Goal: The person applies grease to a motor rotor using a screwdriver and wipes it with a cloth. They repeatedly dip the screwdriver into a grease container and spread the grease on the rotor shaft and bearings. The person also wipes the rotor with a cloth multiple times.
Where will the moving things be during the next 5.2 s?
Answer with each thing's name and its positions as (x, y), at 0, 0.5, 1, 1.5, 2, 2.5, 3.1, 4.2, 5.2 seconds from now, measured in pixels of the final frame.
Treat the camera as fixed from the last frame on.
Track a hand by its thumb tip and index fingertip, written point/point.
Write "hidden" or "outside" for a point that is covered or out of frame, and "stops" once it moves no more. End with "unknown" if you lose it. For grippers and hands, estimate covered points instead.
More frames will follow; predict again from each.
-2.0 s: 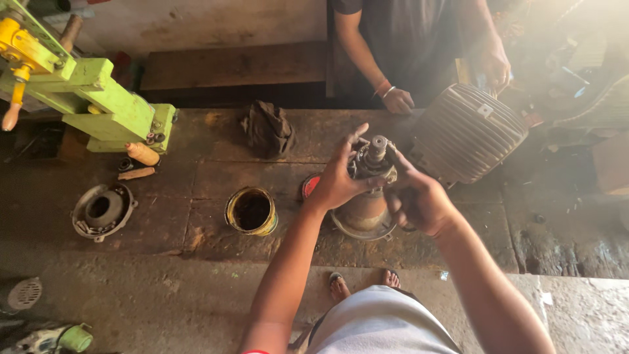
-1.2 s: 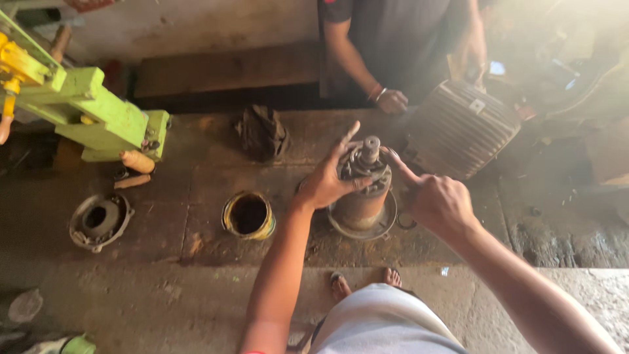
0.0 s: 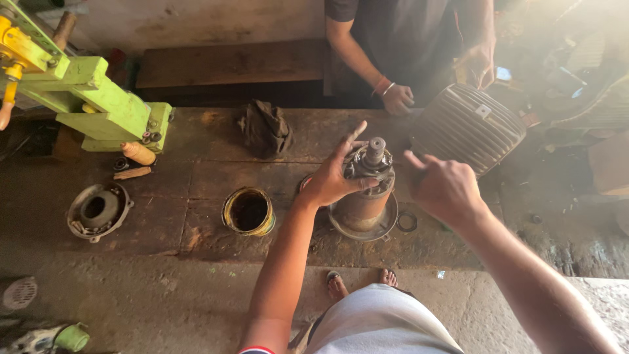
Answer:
left hand: (377, 187)/(361, 121) (388, 184)/(364, 124) (377, 186)/(361, 126) (376, 184)/(359, 120) (391, 186)/(367, 133) (397, 181)/(374, 133) (395, 182)/(366, 132) (392, 187)/(354, 134) (386, 186)/(345, 144)
right hand: (414, 172)/(404, 147) (413, 182)/(399, 142) (414, 187)/(400, 143) (418, 188)/(406, 144) (414, 189)/(416, 139) (399, 191)/(404, 141) (405, 199)/(401, 154) (404, 196)/(396, 147) (396, 207)/(388, 156)

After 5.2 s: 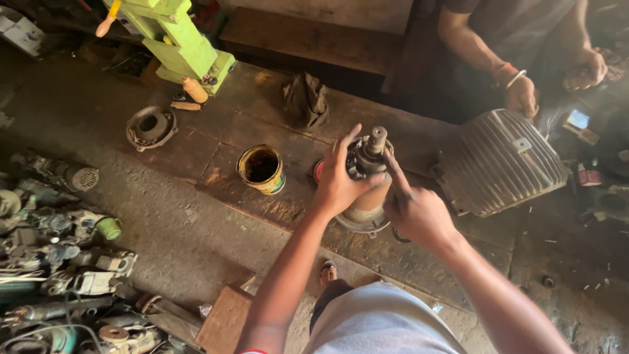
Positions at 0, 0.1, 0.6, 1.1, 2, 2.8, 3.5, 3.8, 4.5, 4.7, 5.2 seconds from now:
yellow grease can: (261, 169) (261, 169) (261, 169) (270, 166) (302, 154) (276, 161) stops
motor rotor with shaft and bearing: (369, 180) (371, 181) (381, 171) (381, 171) (381, 171) (381, 171) (381, 171) (378, 168) (382, 174) (382, 172) (377, 172)
left hand: (385, 177)/(357, 125) (373, 189)/(349, 137) (326, 215)/(315, 186) (295, 182)/(264, 168) (295, 171)/(276, 148) (294, 178)/(265, 162) (342, 179)/(332, 165) (377, 160)/(373, 112) (382, 162)/(384, 107) (385, 160)/(387, 114) (382, 160)/(378, 101)
right hand: (390, 201)/(396, 150) (395, 202)/(403, 152) (403, 189)/(414, 143) (390, 212)/(395, 175) (264, 196)/(271, 163) (398, 180)/(408, 148) (398, 182)/(412, 138) (414, 171)/(421, 134) (413, 191)/(422, 138) (387, 178)/(416, 130) (385, 186)/(412, 138)

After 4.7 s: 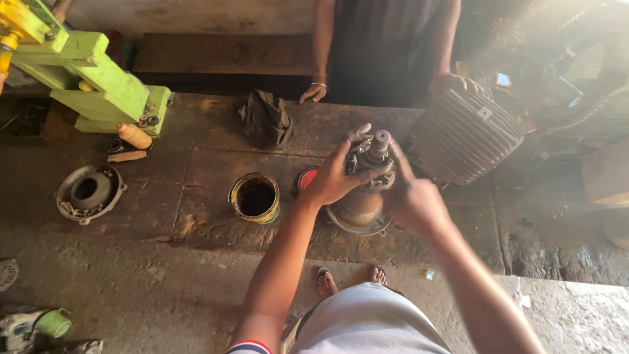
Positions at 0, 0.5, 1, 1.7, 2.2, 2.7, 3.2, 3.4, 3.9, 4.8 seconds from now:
black bearing seal ring: (399, 219) (399, 219) (399, 219) (399, 219) (399, 219) (397, 222) (439, 175) (450, 186) (412, 182) (390, 162)
left hand: (378, 175)/(366, 127) (376, 177)/(357, 117) (385, 182)/(364, 123) (386, 183)/(359, 131) (314, 223)/(302, 198) (317, 232)/(308, 211) (341, 231)/(332, 211) (361, 240)/(350, 220) (358, 218)/(351, 204) (362, 182)/(370, 169)
right hand: (384, 191)/(401, 138) (380, 198)/(395, 145) (391, 200)/(394, 148) (390, 195)/(405, 148) (409, 216)/(417, 202) (391, 231)/(399, 205) (433, 182)/(436, 173) (422, 176)/(422, 169) (402, 181)/(399, 172) (386, 180)/(388, 166)

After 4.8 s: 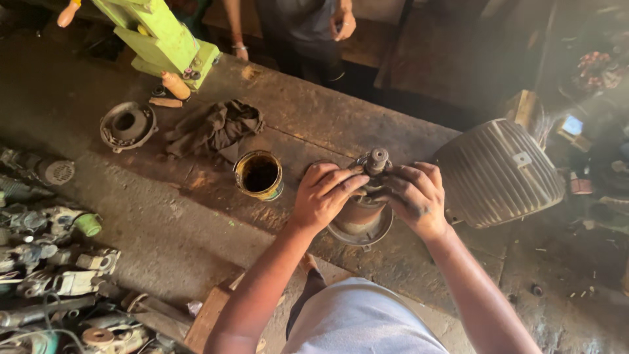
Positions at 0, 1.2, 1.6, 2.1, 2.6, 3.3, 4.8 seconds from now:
black bearing seal ring: (371, 175) (377, 171) (380, 177) (381, 180) (387, 179) (392, 180) (384, 175)
left hand: (356, 187)/(364, 176) (365, 156)/(368, 157) (372, 159)/(373, 158) (358, 175)/(363, 171) (369, 177)/(378, 170) (374, 172)/(380, 171) (362, 156)/(363, 146)
right hand: (383, 192)/(386, 178) (376, 195)/(386, 154) (378, 194)/(404, 165) (404, 197)/(418, 186) (411, 201)/(421, 191) (408, 208)/(417, 197) (404, 181)/(401, 170)

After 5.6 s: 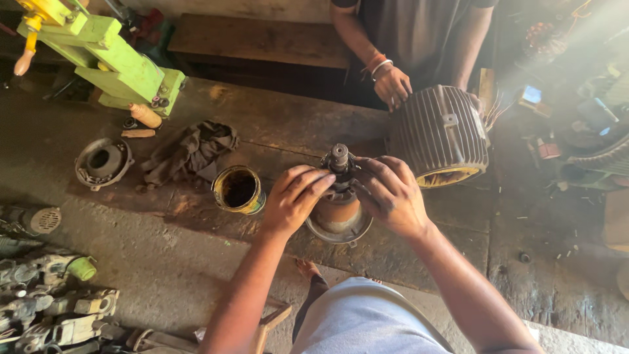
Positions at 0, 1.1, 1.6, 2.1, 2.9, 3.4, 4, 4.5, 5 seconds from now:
left hand: (329, 190)/(333, 177) (330, 190)/(335, 180) (320, 153)/(320, 148) (334, 155)/(333, 158) (335, 156)/(328, 164) (328, 160)/(329, 162) (331, 159)/(333, 158) (322, 163)/(328, 160) (349, 195)/(337, 132)
right hand: (361, 191)/(356, 172) (357, 185)/(353, 174) (352, 187)/(358, 169) (353, 192)/(357, 173) (359, 193)/(356, 169) (356, 194)/(358, 177) (365, 196)/(346, 184) (352, 191)/(346, 181) (356, 184)/(372, 162)

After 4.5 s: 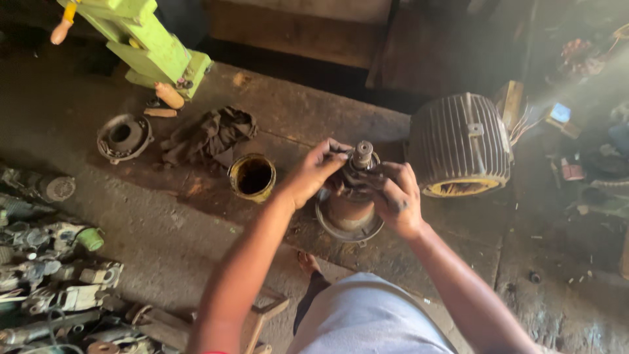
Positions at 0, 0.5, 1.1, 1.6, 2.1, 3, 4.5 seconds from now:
red round lid: (317, 182) (317, 182) (317, 182) (317, 182) (317, 182) (317, 182) (255, 158)
left hand: (343, 157)/(349, 155) (368, 192)/(363, 127) (362, 187)/(344, 153) (342, 181)/(350, 172) (343, 184)/(350, 173) (245, 141)/(239, 137) (253, 182)/(257, 171)
right hand: (370, 188)/(367, 178) (375, 182)/(395, 162) (374, 188)/(375, 173) (366, 190)/(368, 175) (368, 194)/(366, 178) (423, 208)/(440, 192) (419, 210)/(425, 204)

